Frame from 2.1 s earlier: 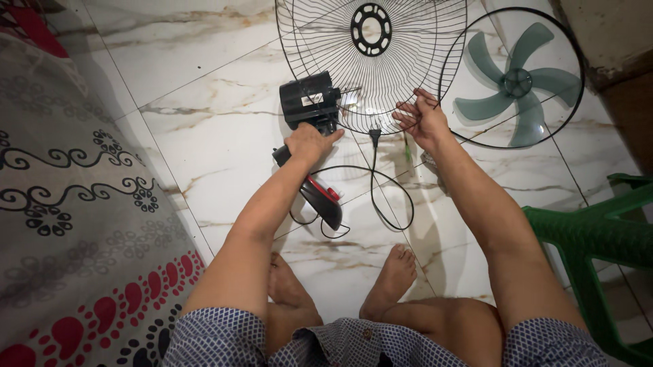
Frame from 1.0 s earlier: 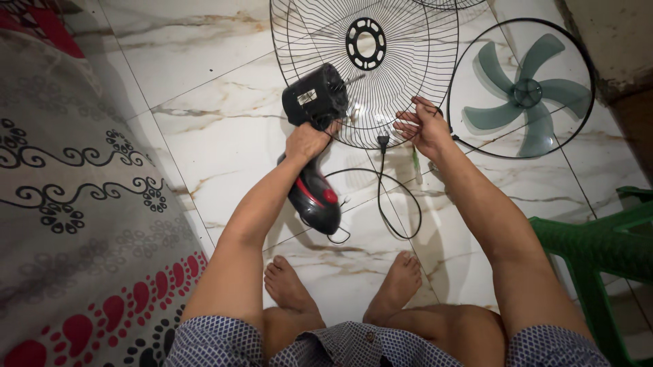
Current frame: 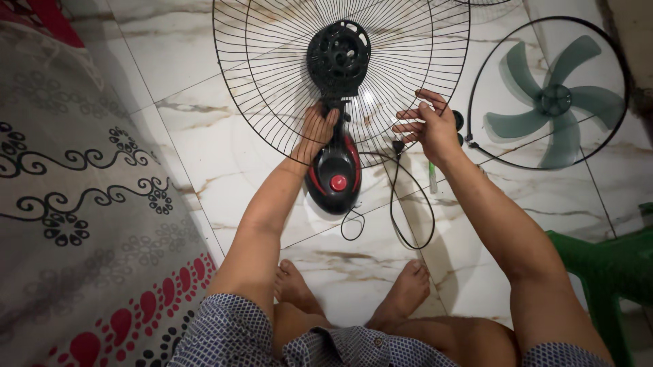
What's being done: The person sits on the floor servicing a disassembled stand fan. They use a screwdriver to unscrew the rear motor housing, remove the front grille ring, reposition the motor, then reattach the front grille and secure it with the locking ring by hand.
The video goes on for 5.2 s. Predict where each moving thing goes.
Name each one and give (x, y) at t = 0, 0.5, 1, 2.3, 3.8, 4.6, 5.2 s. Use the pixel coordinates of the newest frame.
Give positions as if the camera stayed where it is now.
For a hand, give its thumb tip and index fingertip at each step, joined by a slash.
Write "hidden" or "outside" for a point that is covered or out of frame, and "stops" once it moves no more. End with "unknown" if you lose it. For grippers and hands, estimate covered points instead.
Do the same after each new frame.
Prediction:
black wire fan grille with hub: (341, 56) (336, 62) (339, 62) (333, 64) (331, 52) (323, 54) (310, 58)
left hand: (342, 105)/(342, 97) (345, 103)/(339, 100) (346, 105)/(341, 99) (342, 108)/(344, 99) (352, 100)/(348, 86) (353, 108)/(340, 83) (343, 115)/(333, 100)
right hand: (423, 103)/(418, 93) (416, 109)/(412, 99) (417, 108)/(413, 99) (424, 113)/(403, 115) (348, 164)/(362, 148) (383, 140)/(389, 138) (433, 131)/(448, 94)

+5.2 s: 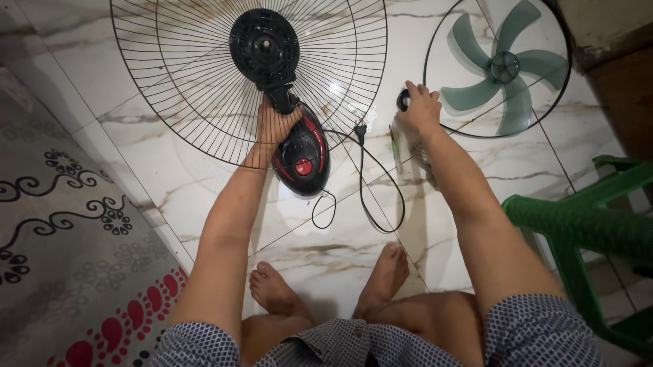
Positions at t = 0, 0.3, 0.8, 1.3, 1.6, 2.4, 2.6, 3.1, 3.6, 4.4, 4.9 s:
black and red fan motor body with base: (286, 107) (286, 107) (298, 107) (306, 116) (310, 116) (315, 117) (317, 119) stops
black wire fan grille with hub: (257, 51) (258, 53) (274, 52) (292, 59) (298, 58) (311, 56) (313, 57) (318, 58) stops
black plastic locking ring: (405, 100) (402, 100) (444, 41) (341, 63) (319, 68) (298, 59) (299, 59) (297, 65) (300, 65) (301, 62) (298, 67)
left hand: (302, 106)/(289, 91) (302, 108)/(292, 95) (311, 102)/(300, 79) (319, 109)/(314, 91) (321, 110)/(317, 92) (329, 113)/(331, 96) (329, 113)/(328, 96) (330, 116)/(331, 102) stops
right hand: (395, 111)/(405, 72) (395, 107)/(400, 77) (431, 49)/(467, 15) (357, 81)/(364, 25) (346, 80)/(343, 28) (330, 75)/(318, 22) (330, 74)/(316, 21) (325, 81)/(312, 32) (330, 81)/(314, 34) (315, 79)/(332, 42) (328, 89)/(318, 31)

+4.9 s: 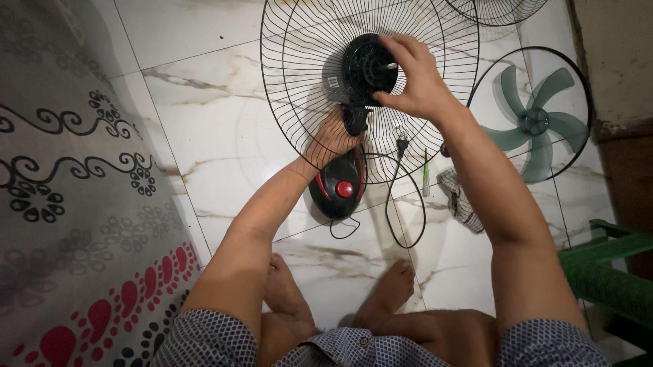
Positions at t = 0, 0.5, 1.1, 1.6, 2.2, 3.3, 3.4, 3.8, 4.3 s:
right hand: (377, 99)/(385, 42) (362, 94)/(401, 57) (375, 114)/(398, 84) (375, 110)/(393, 71) (375, 100)/(386, 44) (375, 98)/(393, 48) (371, 98)/(391, 46) (375, 93)/(383, 43) (373, 93)/(391, 48)

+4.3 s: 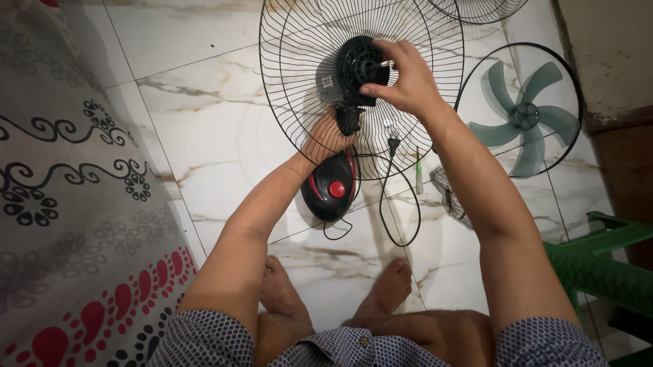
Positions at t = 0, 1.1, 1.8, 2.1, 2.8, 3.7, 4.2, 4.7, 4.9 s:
right hand: (363, 94)/(379, 50) (367, 93)/(367, 49) stops

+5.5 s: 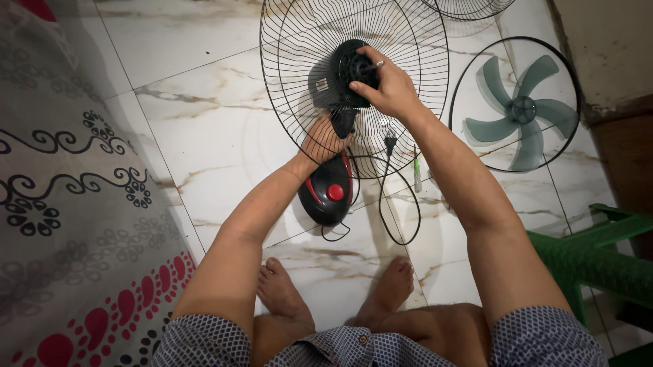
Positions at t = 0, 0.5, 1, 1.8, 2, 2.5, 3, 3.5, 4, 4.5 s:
black and red fan motor body with base: (339, 129) (338, 129) (337, 127) (335, 125) (334, 126) (329, 123) (334, 98) (340, 93) (347, 87) (352, 74)
black wire fan grille with hub: (354, 71) (352, 70) (351, 69) (349, 67) (346, 67) (343, 60) (334, 26) (310, 30) (279, 35) (285, 24)
black plastic locking ring: (362, 69) (359, 68) (359, 67) (356, 64) (352, 63) (348, 58) (333, 13) hidden hidden hidden
left hand: (352, 134)/(354, 112) (352, 131)/(353, 111) (352, 130)/(354, 107) (351, 128)/(351, 106) (351, 124)/(350, 106) (343, 119)/(345, 115) (353, 98)/(344, 77) (353, 84)/(356, 72) (351, 74)/(355, 67) (357, 59)/(342, 61)
right hand: (352, 87)/(362, 50) (350, 88)/(355, 51) (351, 88)/(357, 43) (349, 84)/(364, 43) (345, 83)/(362, 45) (463, 70)/(452, 95) (390, 114)/(364, 131) (406, 113)/(345, 119) (399, 98)/(347, 105) (381, 111)/(367, 89)

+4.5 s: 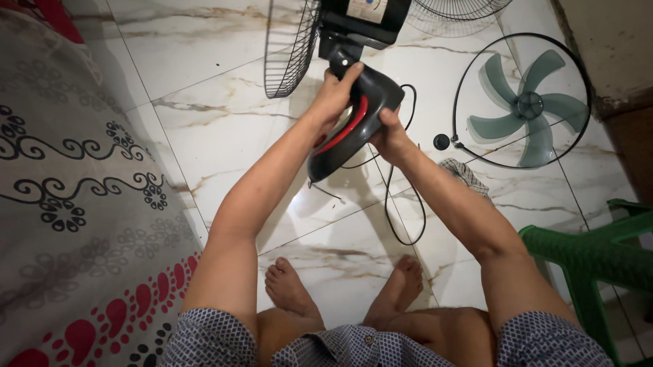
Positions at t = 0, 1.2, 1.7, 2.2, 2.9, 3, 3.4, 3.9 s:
black and red fan motor body with base: (355, 80) (328, 100) (324, 102) (325, 101) (330, 101) stops
black wire fan grille with hub: (290, 36) (278, 56) (291, 61) (293, 68) (298, 70) stops
left hand: (360, 65)/(346, 68) (325, 79)/(343, 93) (317, 78)/(339, 91) (313, 79)/(338, 88) (305, 73)/(345, 88) (300, 76)/(340, 92) (315, 88)/(342, 96) (313, 88)/(342, 98)
right hand: (383, 114)/(371, 93) (338, 142)/(357, 115) (335, 141)/(356, 113) (336, 138)/(356, 107) (339, 129)/(361, 99) (339, 127)/(361, 96) (386, 84)/(365, 85) (370, 94)/(383, 116)

